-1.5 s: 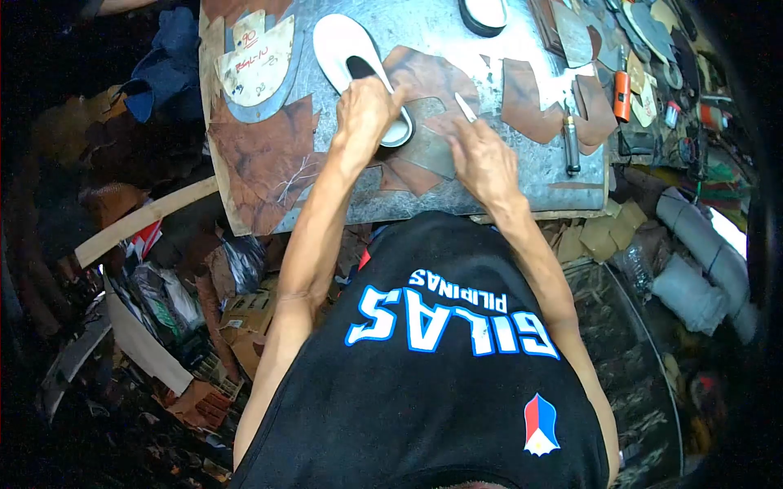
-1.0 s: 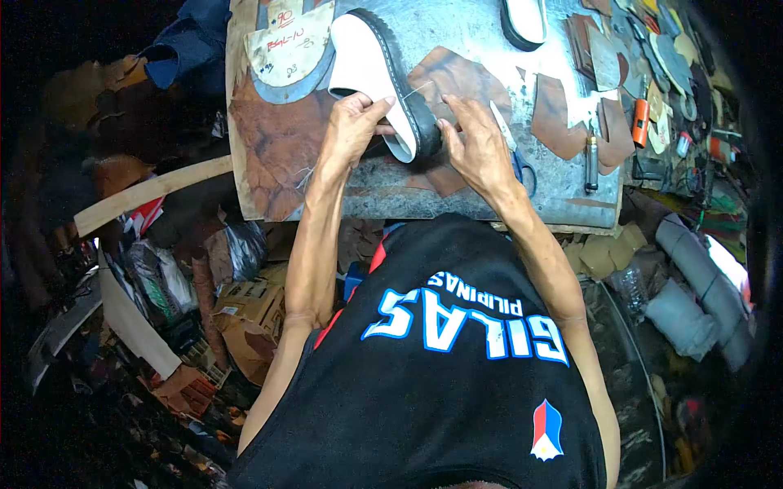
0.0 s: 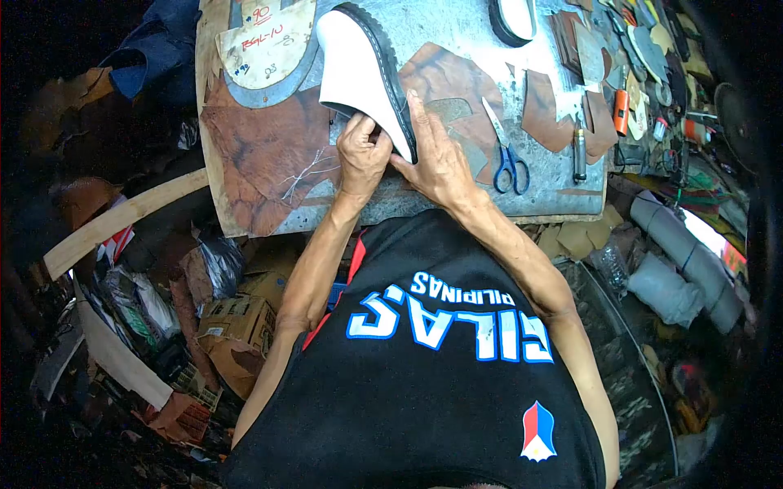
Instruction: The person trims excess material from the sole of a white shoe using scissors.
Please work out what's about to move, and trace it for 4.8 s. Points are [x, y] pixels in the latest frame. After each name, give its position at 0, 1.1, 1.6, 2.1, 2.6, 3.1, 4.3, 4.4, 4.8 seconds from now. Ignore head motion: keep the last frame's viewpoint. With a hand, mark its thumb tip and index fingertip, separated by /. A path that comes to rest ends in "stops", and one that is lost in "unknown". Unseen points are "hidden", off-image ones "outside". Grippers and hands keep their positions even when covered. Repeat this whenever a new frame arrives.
white slip-on shoe with black sole: [367, 81] [386, 104] [384, 98] [401, 101] [401, 101] [402, 102] [380, 120] stops
left hand: [389, 123]/[391, 111] [345, 123]/[310, 93] [405, 134]/[401, 118] [408, 142]/[404, 137] [424, 136]/[417, 130] [422, 138]/[419, 131] [396, 138]/[411, 118] [393, 136]/[412, 118] [414, 135]/[418, 122]
right hand: [397, 158]/[417, 91] [444, 156]/[438, 116] [431, 159]/[436, 112] [449, 152]/[453, 108] [444, 155]/[448, 114] [444, 154]/[450, 114] [439, 192]/[458, 147] [484, 178]/[503, 153] [516, 175]/[527, 151]

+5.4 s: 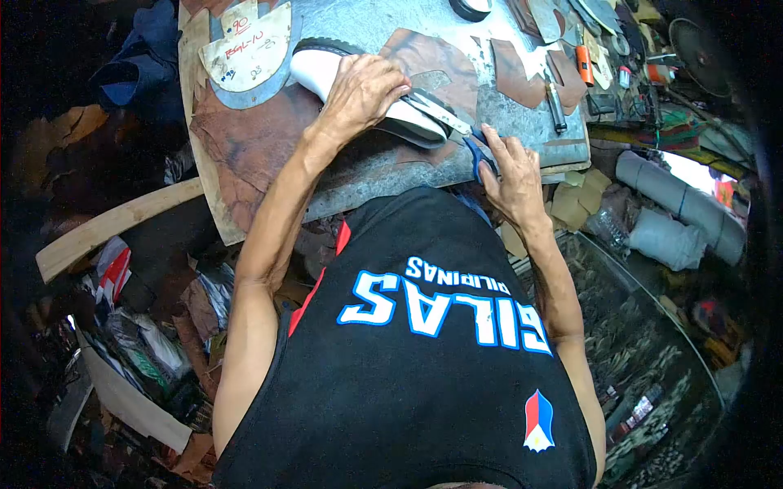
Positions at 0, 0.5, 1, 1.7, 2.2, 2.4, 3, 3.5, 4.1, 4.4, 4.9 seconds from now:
white slip-on shoe with black sole: [369, 93] [370, 92] [371, 92] [370, 94] [392, 71] [392, 71] [393, 66] [397, 66] [394, 68] [405, 69] [389, 75]
blue-handled scissors: [465, 132] [459, 127] [463, 128] [465, 123] [487, 79] [464, 73] stops
left hand: [407, 90]/[403, 83] [411, 92]/[406, 81] [409, 89]/[409, 80] [408, 85]/[406, 77] [274, 120]/[266, 121] [327, 139]/[319, 146] [435, 77]/[425, 78] [444, 83]/[429, 80] [440, 81]/[431, 83] [443, 72]/[426, 70] [435, 58]/[412, 72]
right hand: [486, 162]/[488, 126] [482, 157]/[478, 125] [484, 155]/[481, 124] [491, 146]/[483, 117] [502, 102]/[493, 81] [482, 91]/[478, 74] [457, 89]/[460, 84] [457, 93]/[458, 83] [451, 97]/[454, 95] [545, 59]/[542, 61] [555, 68]/[563, 53]

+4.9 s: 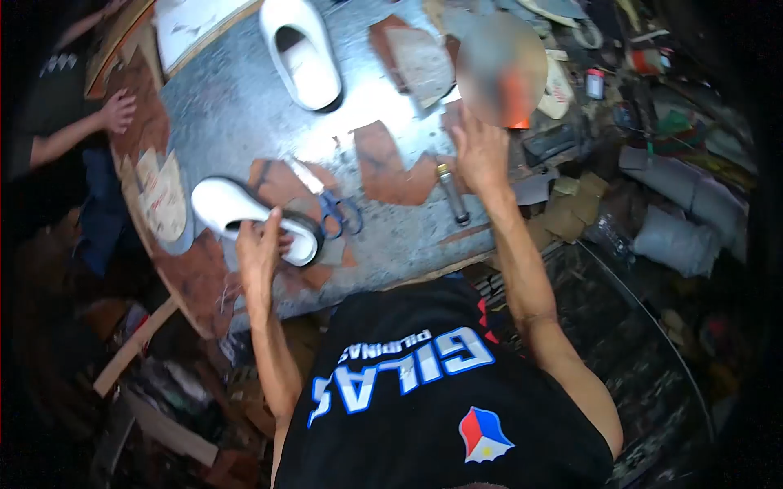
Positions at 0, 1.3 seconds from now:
left hand: [275, 208]/[270, 216] [257, 238]/[257, 240]
right hand: [455, 130]/[468, 101] outside

